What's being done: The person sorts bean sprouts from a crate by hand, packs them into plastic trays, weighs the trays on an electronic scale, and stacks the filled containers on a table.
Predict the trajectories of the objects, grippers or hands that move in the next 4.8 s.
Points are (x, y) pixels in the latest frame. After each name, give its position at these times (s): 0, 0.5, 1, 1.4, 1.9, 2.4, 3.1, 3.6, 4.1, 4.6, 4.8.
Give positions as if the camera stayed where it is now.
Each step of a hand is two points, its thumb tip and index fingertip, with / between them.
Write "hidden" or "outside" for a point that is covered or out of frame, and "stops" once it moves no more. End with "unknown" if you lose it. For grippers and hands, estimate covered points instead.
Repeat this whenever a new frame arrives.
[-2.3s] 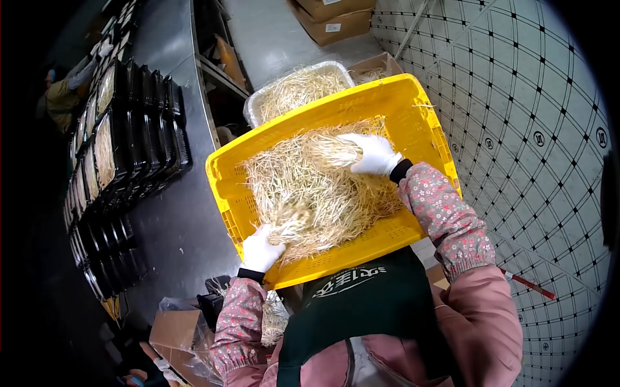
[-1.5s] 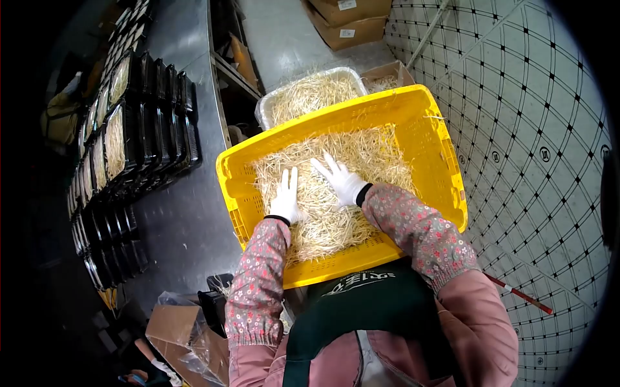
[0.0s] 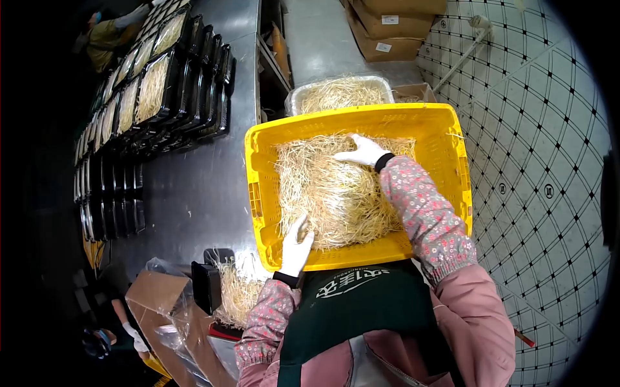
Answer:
black plastic tray: (205, 286) (205, 286) (205, 279) (201, 283) (206, 280) (220, 283) (229, 285) stops
left hand: (311, 235)/(303, 216) (193, 299)/(181, 297) (201, 299)/(200, 302) (205, 305)/(208, 304) (189, 299)/(192, 286) (199, 301)/(202, 288) (207, 306)/(210, 294) stops
right hand: (336, 158)/(354, 134) (348, 172)/(356, 148) (376, 151)/(381, 140) (376, 154)/(379, 143) (376, 146)/(379, 138) (351, 151)/(359, 138) (362, 164)/(360, 154) (368, 158)/(367, 153) (354, 183)/(360, 151) (354, 199)/(353, 172) (360, 169)/(358, 153)

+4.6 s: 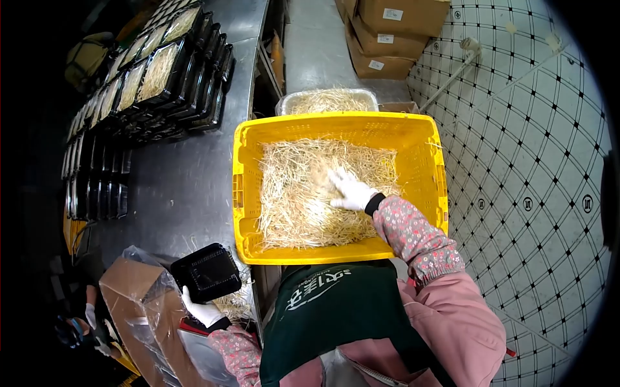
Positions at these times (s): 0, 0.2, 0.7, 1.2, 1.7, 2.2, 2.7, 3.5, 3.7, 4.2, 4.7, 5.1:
black plastic tray: (206, 273) (205, 274) (209, 273) (216, 276) (224, 269) (186, 277) (200, 360) (203, 365) stops
bunch of bean sprouts: hidden hidden hidden (319, 183) (327, 182) (223, 249) (200, 374) stops
left hand: (182, 289)/(186, 278) (181, 290)/(185, 279) (186, 289)/(189, 279) (192, 294)/(194, 282) (200, 294)/(196, 283) (208, 287)/(176, 284) (208, 371)/(197, 373) (207, 371)/(195, 372) (207, 372)/(193, 377) outside (207, 366)/(191, 366) (210, 381)/(195, 386)
right hand: (333, 199)/(334, 174) (339, 169)/(339, 155) (305, 232)/(309, 182) (317, 211)/(332, 160) (338, 197)/(339, 160) (248, 245)/(227, 230) (203, 371)/(191, 374) (191, 356)/(191, 354) (173, 353)/(170, 348) (190, 341)/(154, 333) (178, 350)/(177, 346) (186, 352)/(168, 355)

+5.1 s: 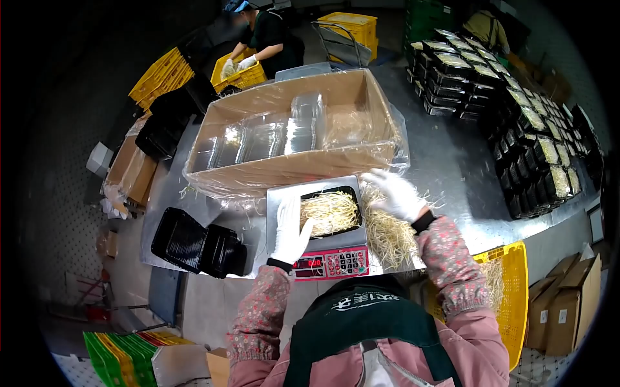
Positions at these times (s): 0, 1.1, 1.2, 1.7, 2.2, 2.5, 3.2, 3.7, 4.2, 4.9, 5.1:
clear plastic lid: hidden hidden hidden hidden (345, 140) (348, 131) (323, 206) (325, 213) (327, 220) stops
bunch of bean sprouts: (328, 212) (328, 212) (328, 212) (328, 212) (328, 212) (328, 212) (328, 212) (325, 215) (327, 222) stops
left hand: (316, 224)/(297, 197) (300, 224)/(289, 199) (295, 224)/(278, 198) (335, 216)/(329, 200) (314, 207)/(307, 192) (336, 206)/(332, 195) (286, 226)/(273, 200) (290, 205)/(289, 200) (293, 216)/(294, 207) (306, 251)/(305, 248) (310, 252)/(309, 249)
right hand: (373, 205)/(366, 176) (375, 205)/(376, 202) (407, 198)/(407, 190) (316, 213)/(328, 188) (353, 141)/(355, 142) (362, 125)/(364, 125) (365, 202)/(350, 177) (342, 187)/(343, 186) (341, 192)/(343, 193) (362, 221)/(367, 219) (364, 222)/(370, 217)

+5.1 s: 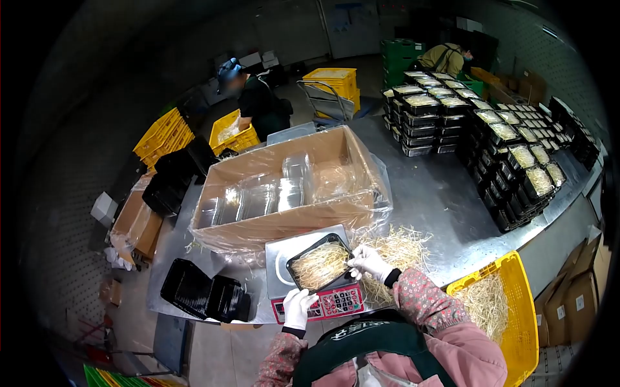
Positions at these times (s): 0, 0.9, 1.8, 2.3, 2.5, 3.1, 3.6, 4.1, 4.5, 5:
black plastic tray: (321, 264) (431, 223) (451, 205) stops
black plastic tray: hidden hidden (229, 300) (222, 250) (346, 215) (415, 236) stops
clear plastic lid: (321, 263) (432, 221) (452, 202) stops
bunch of bean sprouts: (321, 265) (431, 223) (452, 202) stops
left hand: (304, 292)/(303, 290) (372, 250)/(369, 236) (237, 301)/(233, 298) (237, 254)/(233, 262) (347, 241)/(352, 232) (445, 275)/(455, 261) (456, 325)/(478, 314) (468, 314)/(480, 306) (467, 306)/(477, 302) (464, 317)/(493, 299)
right hand: (349, 262)/(355, 258) (446, 222)/(449, 219) (445, 226)/(449, 226) (442, 265)/(445, 259) (428, 292)/(431, 287) (495, 375)/(500, 373) (466, 345)/(485, 324) (488, 342)/(495, 330) (501, 342)/(507, 333) (483, 332)/(508, 319)

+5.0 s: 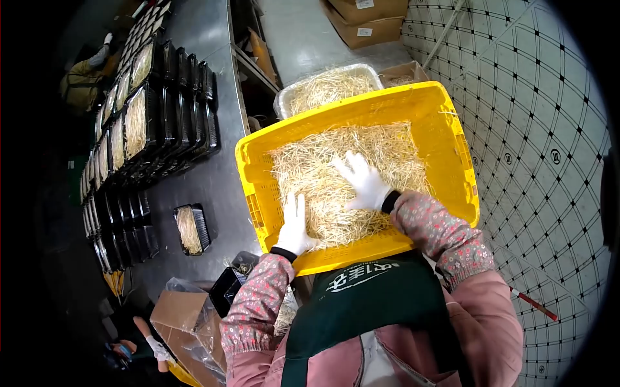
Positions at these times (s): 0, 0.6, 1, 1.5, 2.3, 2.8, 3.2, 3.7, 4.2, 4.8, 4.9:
bunch of bean sprouts: hidden hidden hidden (405, 183) (395, 185) (405, 184) (385, 154) (334, 194) stops
left hand: (319, 243)/(300, 195) (301, 203)/(297, 199) (309, 236)/(315, 218) (396, 214)/(389, 211) (388, 193)/(389, 206) (392, 191)/(403, 199) (393, 175)/(396, 164) (337, 240)/(325, 225) (317, 187)/(306, 163) (307, 177)/(299, 156) (322, 186)/(315, 167)
right hand: (347, 206)/(338, 160) (337, 179)/(330, 169) (323, 200)/(312, 174) (394, 161)/(401, 147) (392, 178)/(400, 185) (405, 195)/(406, 178) (405, 176)/(397, 136) (362, 199)/(345, 182) (339, 170)/(338, 141) (357, 151)/(357, 135) (335, 172)/(338, 147)

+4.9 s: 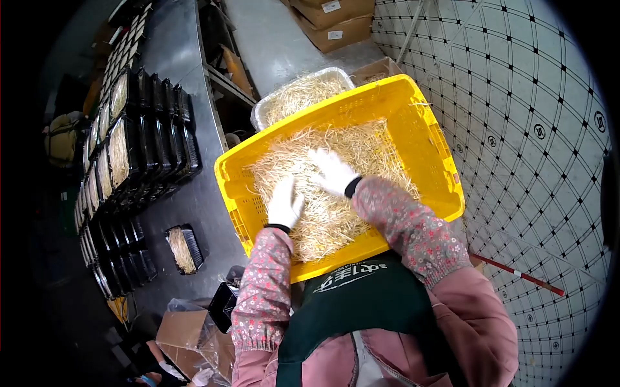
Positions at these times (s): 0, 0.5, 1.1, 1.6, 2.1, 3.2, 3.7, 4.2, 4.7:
bunch of bean sprouts: (318, 203) (318, 203) (318, 203) (316, 209) (306, 173) (308, 184) (314, 170) (307, 165) (299, 189)
left hand: (301, 194)/(291, 176) (286, 228)/(284, 217) (284, 206)/(268, 171) (325, 231)/(304, 209) (304, 204)/(284, 182) (301, 207)/(291, 159) (301, 193)/(292, 184) (298, 214)/(277, 185) (300, 213)/(290, 202)
right hand: (313, 178)/(313, 153) (321, 156)/(319, 146) (311, 152)/(313, 139) (329, 230)/(325, 195) (325, 186)/(320, 153) (331, 205)/(307, 154) (338, 161)/(333, 152) (323, 178)/(323, 142) (317, 208)/(305, 159)

